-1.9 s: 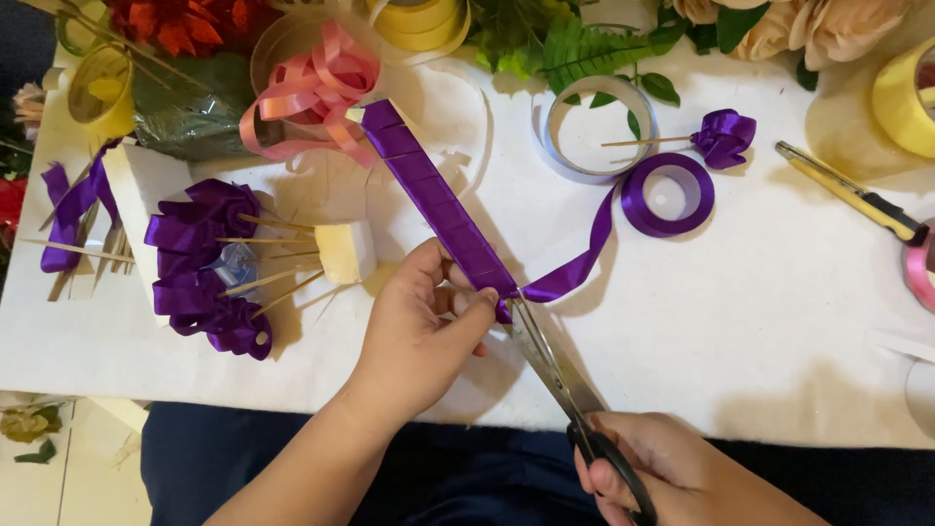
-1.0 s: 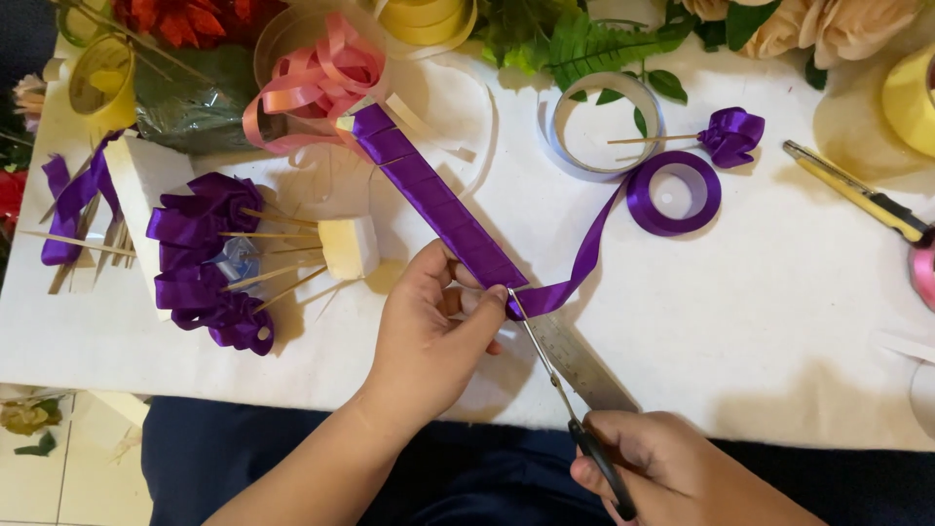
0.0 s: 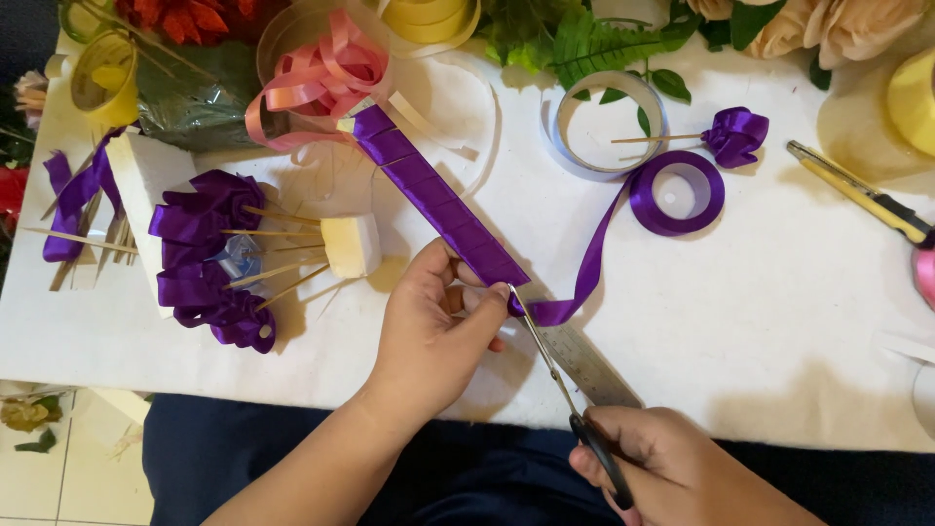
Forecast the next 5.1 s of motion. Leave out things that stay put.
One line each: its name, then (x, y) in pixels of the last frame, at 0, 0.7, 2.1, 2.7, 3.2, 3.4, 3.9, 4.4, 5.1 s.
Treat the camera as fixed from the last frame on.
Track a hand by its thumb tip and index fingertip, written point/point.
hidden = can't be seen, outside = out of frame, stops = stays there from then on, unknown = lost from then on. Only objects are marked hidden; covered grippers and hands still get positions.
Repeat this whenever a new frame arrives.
black-handled scissors: (562, 389) (700, 309) stops
metal ruler wrapped in purple ribbon: (504, 283) (523, 301) (562, 335) (541, 323) (539, 321) (540, 320) (544, 321) (551, 328) (551, 324)
small piece of yellow tape: hidden hidden hidden hidden hidden hidden (712, 273) (589, 361) (573, 369)
left hand: (506, 289)/(501, 264) (521, 313)/(516, 288) (565, 365)/(572, 338) (542, 336)/(539, 318) (540, 335)/(539, 314) (540, 334)/(538, 315) (544, 336)/(544, 313) (550, 347)/(551, 327) (558, 353)/(551, 339)
right hand: (568, 450)/(612, 481) (720, 348)/(748, 338) (574, 377)/(596, 359) (908, 214)/outside outside outside (749, 290)/(725, 293) (603, 367)/(604, 374) (590, 383)/(598, 396)

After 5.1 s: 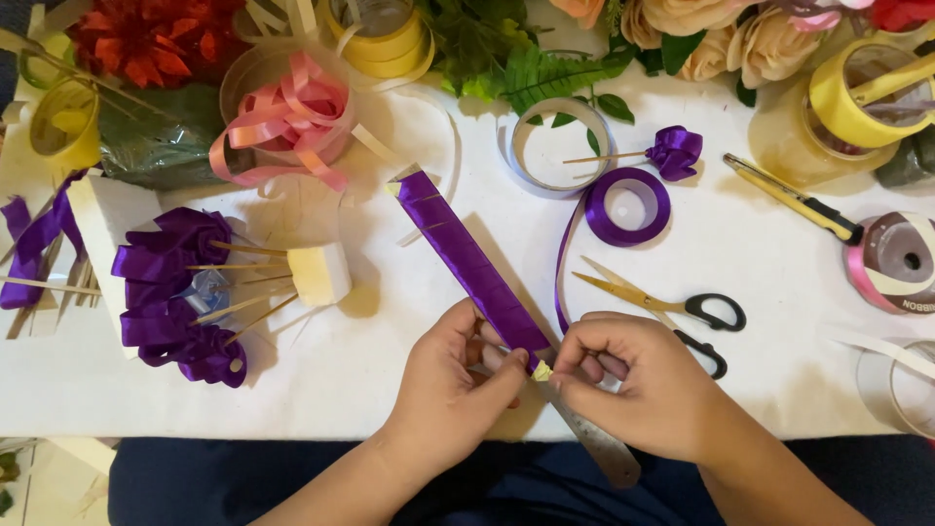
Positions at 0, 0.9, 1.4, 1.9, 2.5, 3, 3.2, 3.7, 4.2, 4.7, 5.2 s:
left hand: (527, 356)/(519, 343) (529, 359)/(524, 340) (528, 353)/(515, 326) (519, 347)/(507, 321) (519, 349)/(504, 326) (521, 351)/(506, 330) (524, 353)/(509, 327) (524, 352)/(507, 329) (524, 352)/(509, 328) (527, 354)/(512, 327) (530, 363)/(517, 329)
right hand: (559, 384)/(567, 395) (545, 372)/(607, 380) (594, 411)/(595, 381) (560, 394)/(577, 335) (539, 377)/(552, 382) (555, 360)/(563, 365) (555, 351)/(563, 358) (558, 364)/(556, 379) (555, 374)/(540, 388) (552, 360)/(551, 376) (544, 368)/(545, 373)

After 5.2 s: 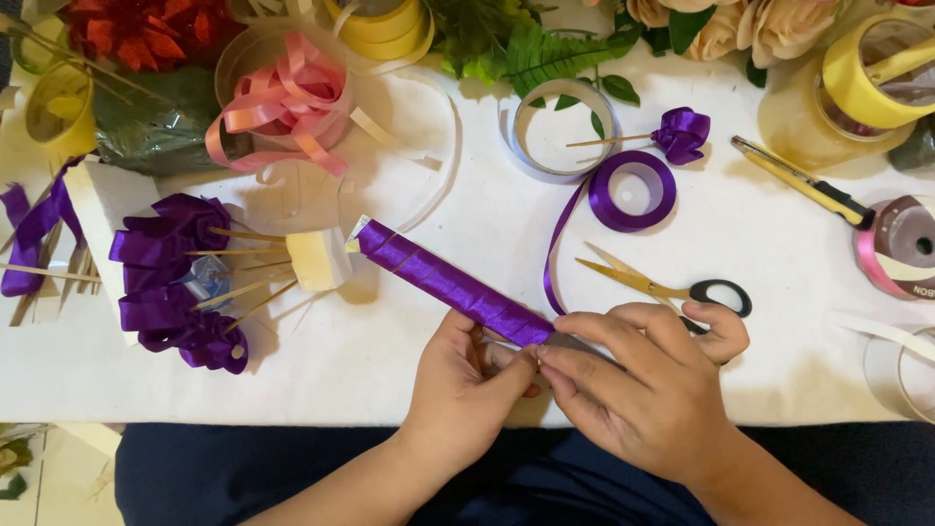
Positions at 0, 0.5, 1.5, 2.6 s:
right hand: (549, 358)/(550, 363) (573, 348)/(581, 370) (586, 364)/(590, 372) (576, 370)/(601, 343)

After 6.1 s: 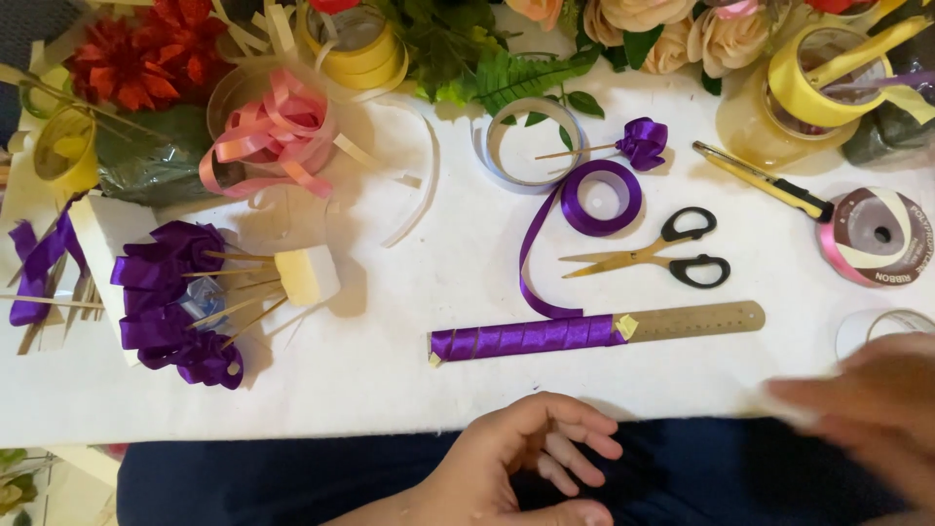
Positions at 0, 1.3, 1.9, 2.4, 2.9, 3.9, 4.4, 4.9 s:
strip of white tape: (789, 409) (566, 394) (547, 353) (548, 353) (546, 354) (551, 345) stops
left hand: (600, 522)/(610, 432) (466, 396)/(483, 358) (441, 349)/(420, 315) (443, 352)/(421, 316) (445, 357)/(427, 322) (444, 358)/(441, 338) (419, 339)/(427, 329) (458, 364)/(442, 337)
right hand: (767, 436)/(718, 402) (619, 403)/(588, 402) (594, 358)/(591, 355) (589, 356)/(584, 353) (586, 356)/(583, 353) (662, 331)/(654, 320) (663, 335)/(655, 325) (654, 341)/(650, 333)

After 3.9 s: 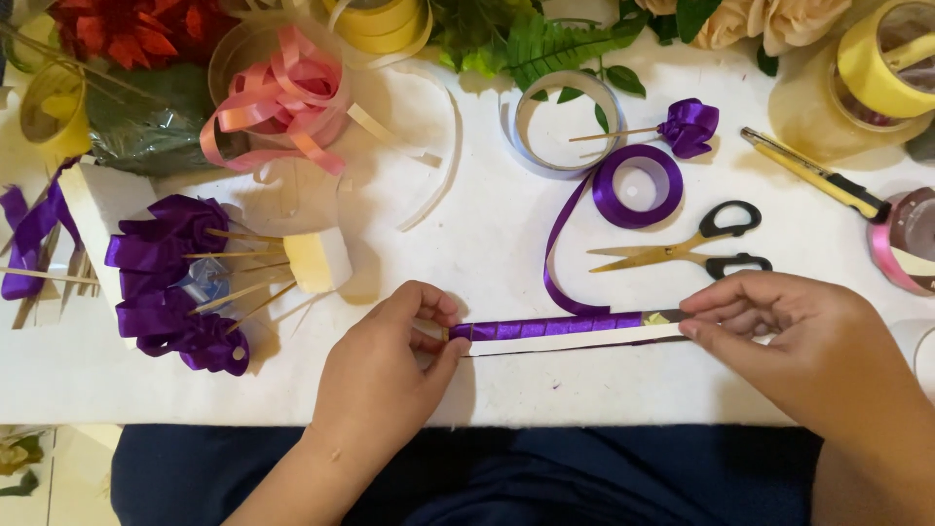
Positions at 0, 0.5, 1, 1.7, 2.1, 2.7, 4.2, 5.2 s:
left hand: (457, 348)/(454, 327) (432, 328)/(440, 318) (472, 355)/(455, 326) (468, 354)/(460, 324) (469, 354)/(459, 322) (466, 352)/(451, 322) (461, 356)/(441, 326) (462, 360)/(443, 326)
right hand: (691, 330)/(682, 317) (691, 334)/(683, 323) (681, 340)/(676, 331) (658, 336)/(657, 340) (700, 366)/(702, 359) (697, 374)/(725, 380) (708, 387)/(713, 385) (707, 361)/(710, 362)

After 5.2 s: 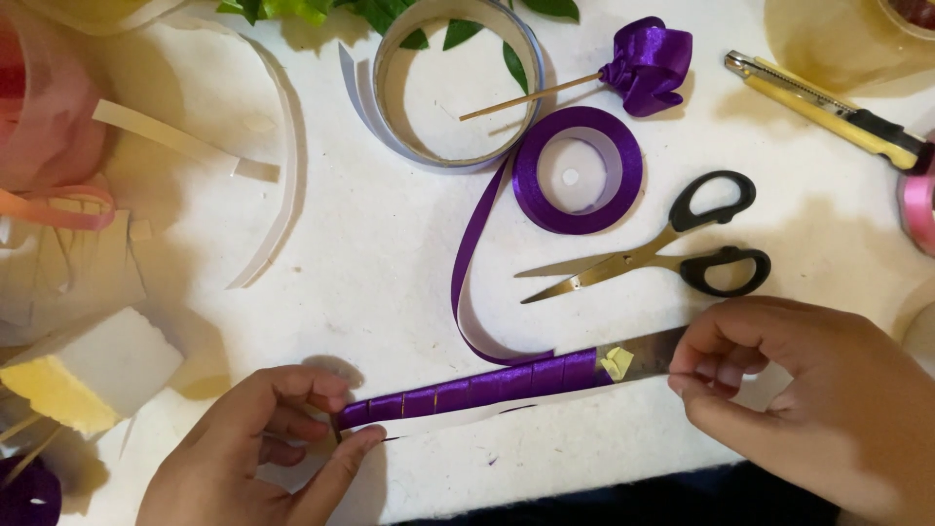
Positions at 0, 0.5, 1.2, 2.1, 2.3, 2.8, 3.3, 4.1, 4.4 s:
strip of white tape: (520, 405) (522, 404) (522, 403) (521, 404) (520, 403) (514, 403) (568, 402) (618, 395) (623, 391)
left hand: (373, 435)/(344, 390) (372, 435)/(343, 391) (377, 433)/(349, 390) (373, 436)/(351, 394) (372, 436)/(349, 395) (350, 434)/(348, 394) (552, 460)/(545, 439) (596, 394)/(597, 389) (596, 393)/(594, 394)
right hand: (687, 389)/(691, 390) (696, 400)/(690, 395) (691, 397)/(690, 395) (693, 398)/(692, 399) (692, 393)/(688, 397) (680, 386)/(683, 391) (655, 383)/(694, 401) (667, 381)/(694, 398) (657, 381)/(686, 396)

